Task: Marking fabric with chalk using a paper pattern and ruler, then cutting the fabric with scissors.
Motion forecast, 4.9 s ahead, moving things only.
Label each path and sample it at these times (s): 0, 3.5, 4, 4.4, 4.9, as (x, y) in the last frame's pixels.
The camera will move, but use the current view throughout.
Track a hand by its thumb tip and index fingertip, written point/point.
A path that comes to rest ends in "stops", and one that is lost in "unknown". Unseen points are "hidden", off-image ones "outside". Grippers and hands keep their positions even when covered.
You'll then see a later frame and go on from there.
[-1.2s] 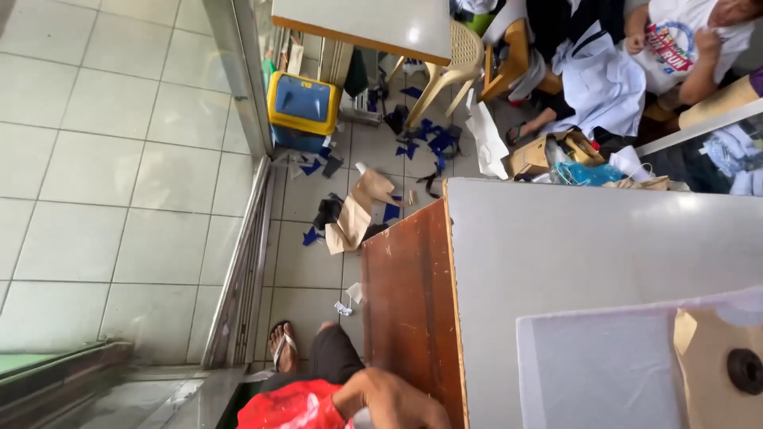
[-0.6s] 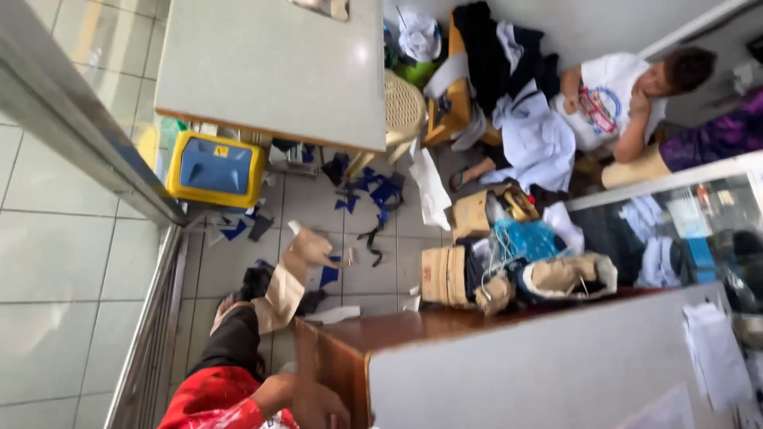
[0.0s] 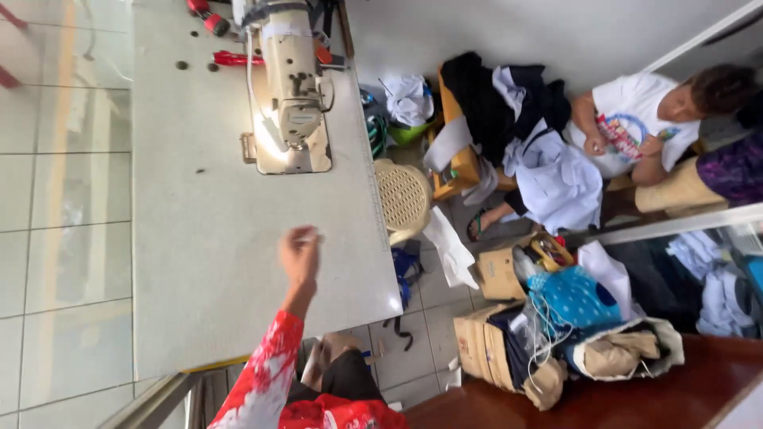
right hand: (604, 300)/(589, 272) outside outside outside outside

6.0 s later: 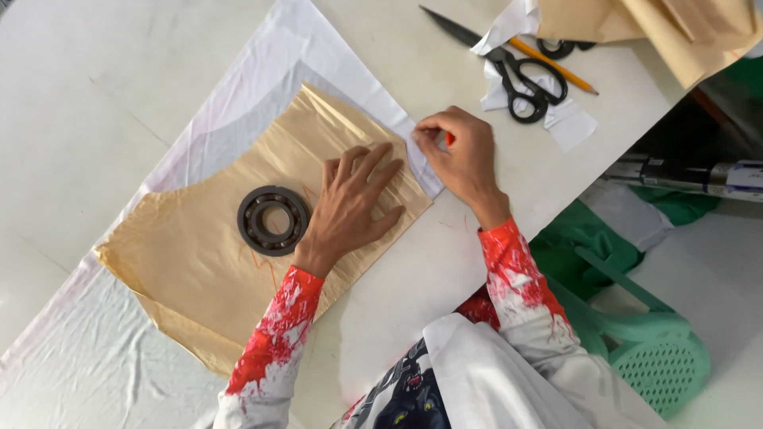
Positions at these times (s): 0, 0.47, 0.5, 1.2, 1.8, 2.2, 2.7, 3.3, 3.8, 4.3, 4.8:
orange tailor's chalk: (449, 139) (464, 214) (464, 215) (466, 249) (458, 227) (443, 228) (438, 226) (430, 227) (423, 224) (422, 222) (445, 235)
left hand: (398, 211)/(399, 165) (398, 212)/(398, 157) (398, 211)/(398, 157) (401, 209)/(399, 154) (396, 218)/(398, 156) (406, 222)/(396, 153) (404, 229)/(394, 156) (400, 221)/(394, 157) stops
right hand: (416, 136)/(417, 131) (433, 211)/(426, 203) (434, 210)/(425, 202) (457, 247)/(436, 229) (452, 239)/(429, 216) (431, 224)/(424, 214) (433, 229)/(437, 216) (429, 226)/(430, 232) (422, 223)/(425, 229) (421, 220)/(427, 229) (444, 231)/(443, 237)

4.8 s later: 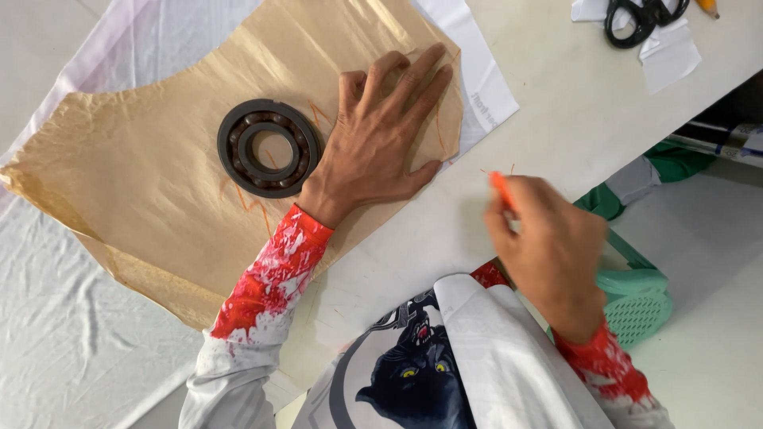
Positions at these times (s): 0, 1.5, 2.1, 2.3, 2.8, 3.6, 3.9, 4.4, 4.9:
orange tailor's chalk: (502, 189) (464, 60) (482, 36) (503, 26) (592, 120) (552, 169) (548, 163) (537, 161) (526, 159)
brown paper pattern piece: (244, 150) (250, 153) (250, 154) (251, 153) (254, 151) (265, 165) (267, 161) (263, 160) (262, 156)
left hand: (439, 165)/(445, 71) (435, 133)/(444, 74) (436, 135)/(447, 75) (435, 131)/(447, 75) (422, 96)/(432, 85) (422, 107)/(438, 104) (428, 106)/(443, 93) (432, 120)/(445, 84) (431, 146)/(452, 82)
right hand: (501, 184)/(499, 192) (499, 27)/(470, 45) (484, 8)/(508, 7) outside/(508, 15) (582, 121)/(586, 137) (527, 143)/(542, 157) (539, 142)/(541, 143) (459, 126)/(482, 127) (524, 165)/(509, 127)

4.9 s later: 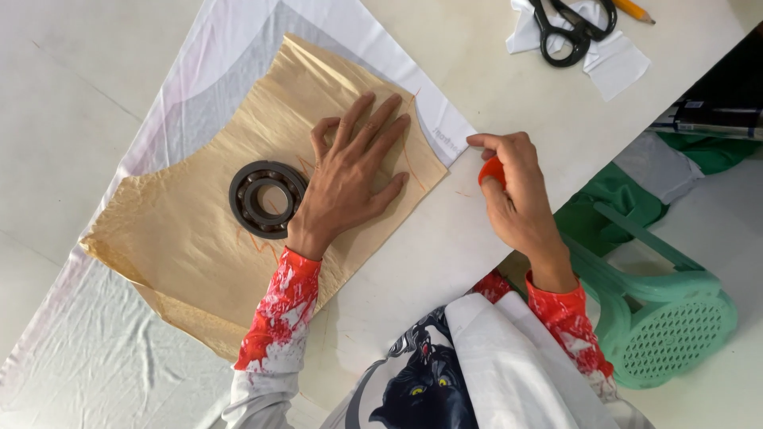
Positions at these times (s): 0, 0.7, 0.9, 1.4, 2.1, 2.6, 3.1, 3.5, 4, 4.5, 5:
orange tailor's chalk: (491, 174) (458, 172) (450, 175) (441, 176) (440, 172) (437, 146) (430, 120) (429, 106) (426, 108) (423, 110) (444, 113)
left hand: (404, 175)/(409, 119) (410, 190)/(407, 121) (415, 184)/(406, 121) (416, 183)/(405, 119) (416, 187)/(395, 149) (399, 169)/(401, 133) (397, 168)/(402, 129) (378, 135)/(401, 111) (376, 134)/(396, 118) (379, 134)/(396, 120) (384, 138)/(395, 120)
right hand: (491, 180)/(470, 148) (455, 177)/(452, 180) (439, 179)/(451, 166) (432, 183)/(427, 161) (437, 179)/(431, 159) (440, 148)/(435, 130) (435, 124)/(434, 104) (428, 112)/(435, 91) (427, 114)/(434, 91) (423, 117)/(426, 94) (450, 118)/(452, 87)

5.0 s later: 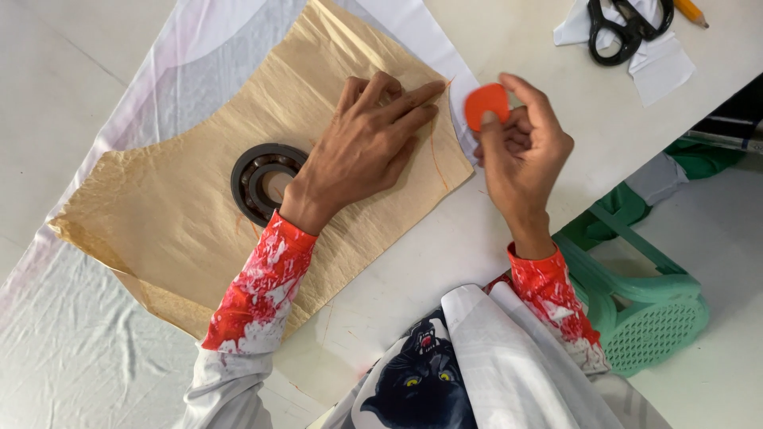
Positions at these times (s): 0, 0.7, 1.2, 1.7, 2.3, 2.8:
orange tailor's chalk: (486, 106) (558, 121) (598, 130) (561, 193) (527, 251) (615, 105)
brown paper pattern piece: (258, 185) (247, 191) (239, 230) (252, 249) stops
left hand: (416, 129)/(431, 109) (431, 161)/(438, 112) (442, 224)/(440, 203) (400, 384)/(409, 374) (324, 344)/(334, 320) (338, 307)/(336, 298)
right hand: (492, 112)/(499, 78) (647, 112)/(623, 124) (592, 98)/(590, 84) (608, 194)/(594, 155) (555, 224)/(530, 211) (670, 53)/(646, 61)

